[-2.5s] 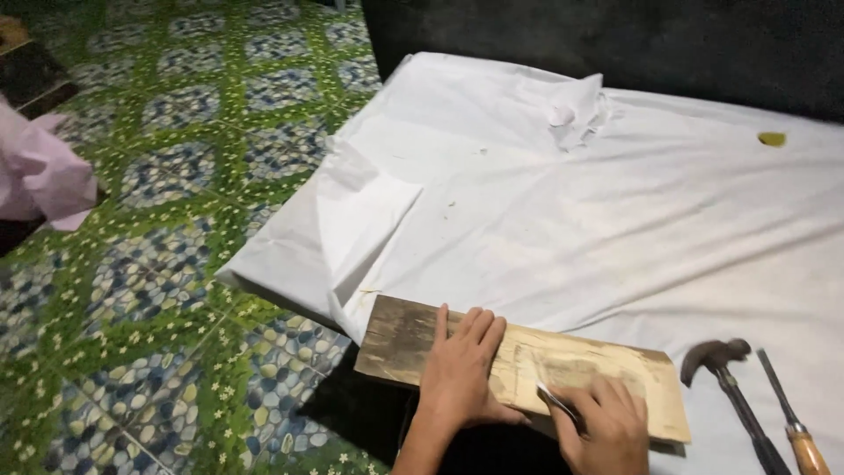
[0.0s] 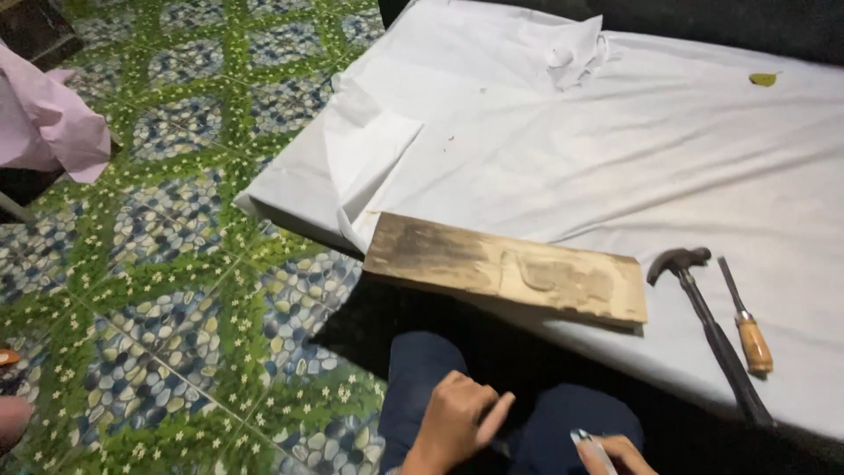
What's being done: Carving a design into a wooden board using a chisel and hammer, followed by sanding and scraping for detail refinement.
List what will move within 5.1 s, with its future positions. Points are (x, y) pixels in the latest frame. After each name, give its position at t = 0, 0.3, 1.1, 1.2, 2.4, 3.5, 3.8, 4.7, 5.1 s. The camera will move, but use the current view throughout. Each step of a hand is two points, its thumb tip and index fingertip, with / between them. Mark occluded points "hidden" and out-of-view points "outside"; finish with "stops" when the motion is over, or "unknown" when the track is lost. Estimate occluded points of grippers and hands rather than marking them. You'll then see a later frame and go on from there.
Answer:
folded piece of sandpaper: (593, 451) (595, 450) (657, 376) (652, 340) (603, 313) (609, 314) (616, 311) (602, 308) (616, 316)
left hand: (506, 397)/(490, 413) (504, 401)/(496, 394) (503, 349)/(482, 255) (506, 347)/(485, 257) (512, 360)/(488, 265) stops
right hand: (585, 452)/(586, 451) (582, 450)/(582, 446) (646, 365)/(651, 361) (635, 329)/(642, 323) (610, 319)/(600, 311) (615, 329)/(605, 307) (622, 324)/(610, 305) (612, 323)/(597, 304) (625, 325)/(615, 308)

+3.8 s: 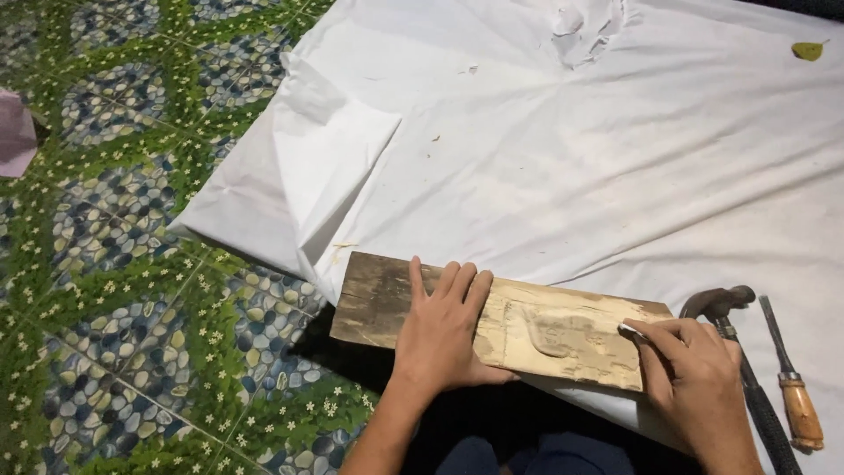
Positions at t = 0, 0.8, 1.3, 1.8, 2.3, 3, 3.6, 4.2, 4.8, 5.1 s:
folded piece of sandpaper: (634, 332) (618, 327) (635, 337) (623, 339) (627, 346) (642, 353) (639, 352) (641, 352) (625, 354) (636, 355)
left hand: (514, 381)/(481, 273) (510, 382)/(482, 272) (511, 383)/(482, 278) (509, 388)/(484, 279) (514, 391)/(491, 281) (514, 392)/(490, 282) (512, 396)/(488, 284) (515, 396)/(492, 284) stops
right hand: (641, 348)/(629, 324) (629, 345)/(613, 322) (644, 349)/(634, 328) (634, 359)/(619, 334) (643, 359)/(627, 339) (651, 365)/(637, 343) (654, 367)/(636, 346) (658, 375)/(639, 346) (646, 375)/(620, 345) (664, 385)/(641, 355)

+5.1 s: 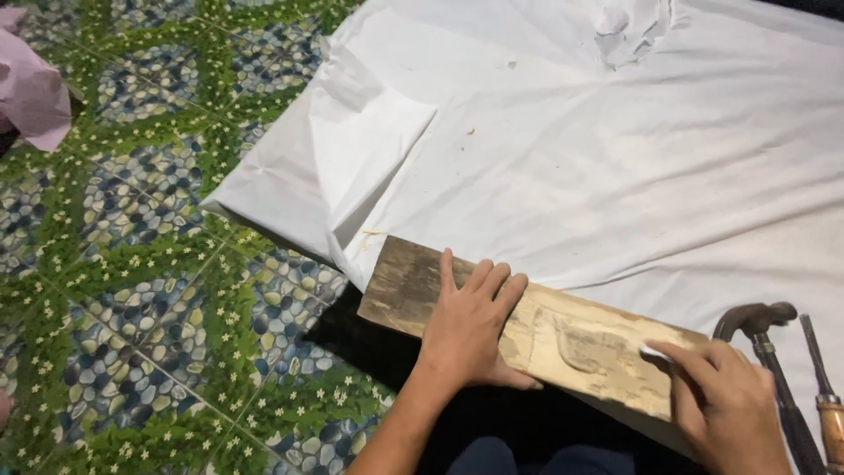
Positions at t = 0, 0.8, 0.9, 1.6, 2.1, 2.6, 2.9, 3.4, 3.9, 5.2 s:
folded piece of sandpaper: (657, 352) outside outside outside (702, 462) (713, 439) (696, 420) (691, 382) (670, 372) (671, 379)
left hand: (534, 390)/(517, 276) (531, 381)/(532, 280) (533, 384)/(534, 284) (536, 385)/(536, 283) (536, 391)/(534, 288) (536, 395)/(536, 293) (529, 396)/(541, 297) (529, 394)/(538, 296) (527, 400)/(535, 299) (536, 403)/(532, 300)
right hand: (683, 384)/(662, 353) outside outside outside outside/(707, 455) (707, 428)/(716, 422) (690, 394)/(695, 409) (674, 367)/(686, 376) (666, 373)/(667, 368) (679, 391)/(677, 373)

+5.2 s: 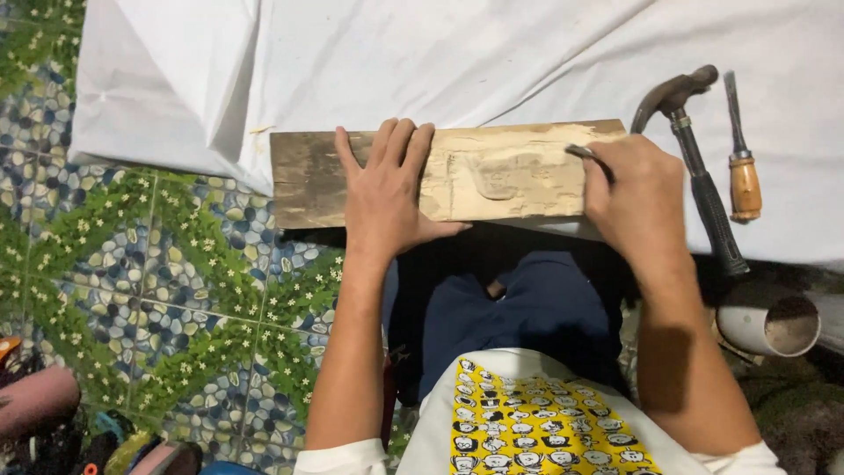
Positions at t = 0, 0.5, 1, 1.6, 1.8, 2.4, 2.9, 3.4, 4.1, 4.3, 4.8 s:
folded piece of sandpaper: (585, 156) (602, 161) (575, 141) (564, 145) (551, 142) (503, 150) (485, 146) (488, 147) (689, 106) stops
right hand: (594, 165)/(592, 146) (598, 160)/(605, 151) (584, 146)/(579, 136) (585, 150)/(567, 141) (567, 146)/(551, 140) (518, 152)/(507, 143) (496, 148)/(488, 144) (500, 149)/(495, 146) (701, 122)/(713, 75) (717, 143)/(732, 108) (730, 168)/(756, 143)

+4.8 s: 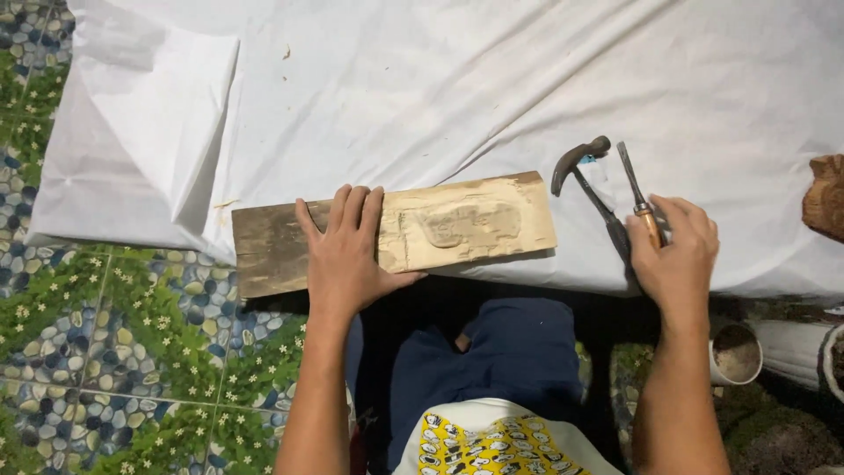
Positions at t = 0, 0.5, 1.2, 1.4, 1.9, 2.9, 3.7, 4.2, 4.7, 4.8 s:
wooden-handled chisel: (642, 208) (634, 218) (454, 341) (433, 341) (451, 376) (448, 394) (437, 392) (442, 396) (452, 400) (461, 385)
claw hammer with black grip: (608, 216) (608, 216) (608, 216) (608, 216) (608, 216) (599, 213) (622, 220) (641, 237) (639, 246) (623, 273)
left hand: (419, 276)/(376, 189) (461, 293)/(397, 198) (515, 309)/(506, 315) (510, 287)/(482, 327) (506, 347)/(486, 369) (482, 364)/(470, 386) (474, 365)/(456, 394) (475, 369)/(459, 398) (484, 370)/(466, 400) (499, 359)/(477, 391)
right hand: (635, 222)/(651, 201) (656, 239)/(668, 211) (524, 367)/(540, 322) (591, 329)/(597, 290) (610, 239)/(627, 219) (608, 227)/(619, 217) (629, 228)/(606, 220) (637, 251)/(650, 239) (631, 258)/(631, 255) (608, 289)/(603, 291)

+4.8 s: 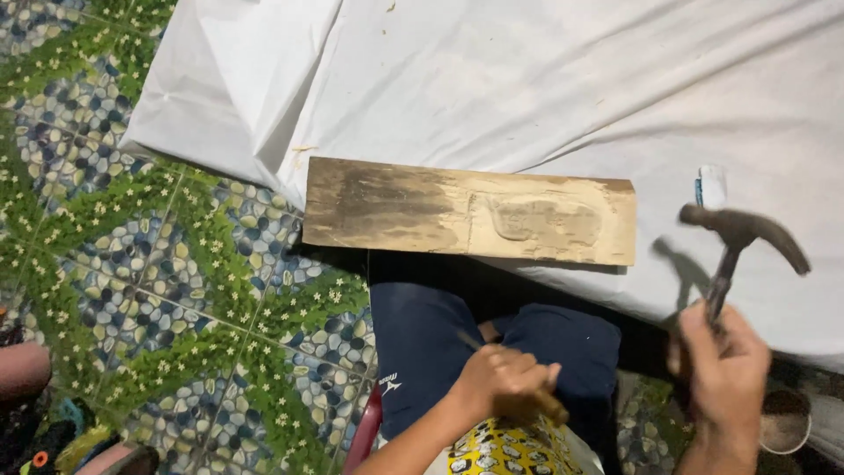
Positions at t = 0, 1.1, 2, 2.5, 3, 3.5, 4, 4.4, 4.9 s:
wooden-handled chisel: (514, 377) (677, 293) (668, 294) (661, 291) (662, 285) (660, 283) (657, 273) (665, 266) (670, 262)
claw hammer with black grip: (715, 303) (788, 347) (803, 391) (750, 443) (748, 438) (740, 427) (739, 408) (741, 396) (750, 380)
left hand: (550, 359)/(520, 386) (766, 330)/(746, 279) (725, 289)/(698, 315) (718, 288)/(688, 310) (718, 273)/(691, 305) (724, 269)/(687, 303) (716, 258)/(684, 294) (739, 254)/(695, 279) (743, 246)/(703, 272)
right hand: (688, 316)/(680, 317) (738, 341)/(743, 331) (807, 410)/(770, 384) (713, 432)/(677, 427) (705, 441)/(697, 440) (703, 430)/(696, 453) (728, 421)/(687, 432) (725, 406)/(688, 411) (737, 398)/(703, 401)

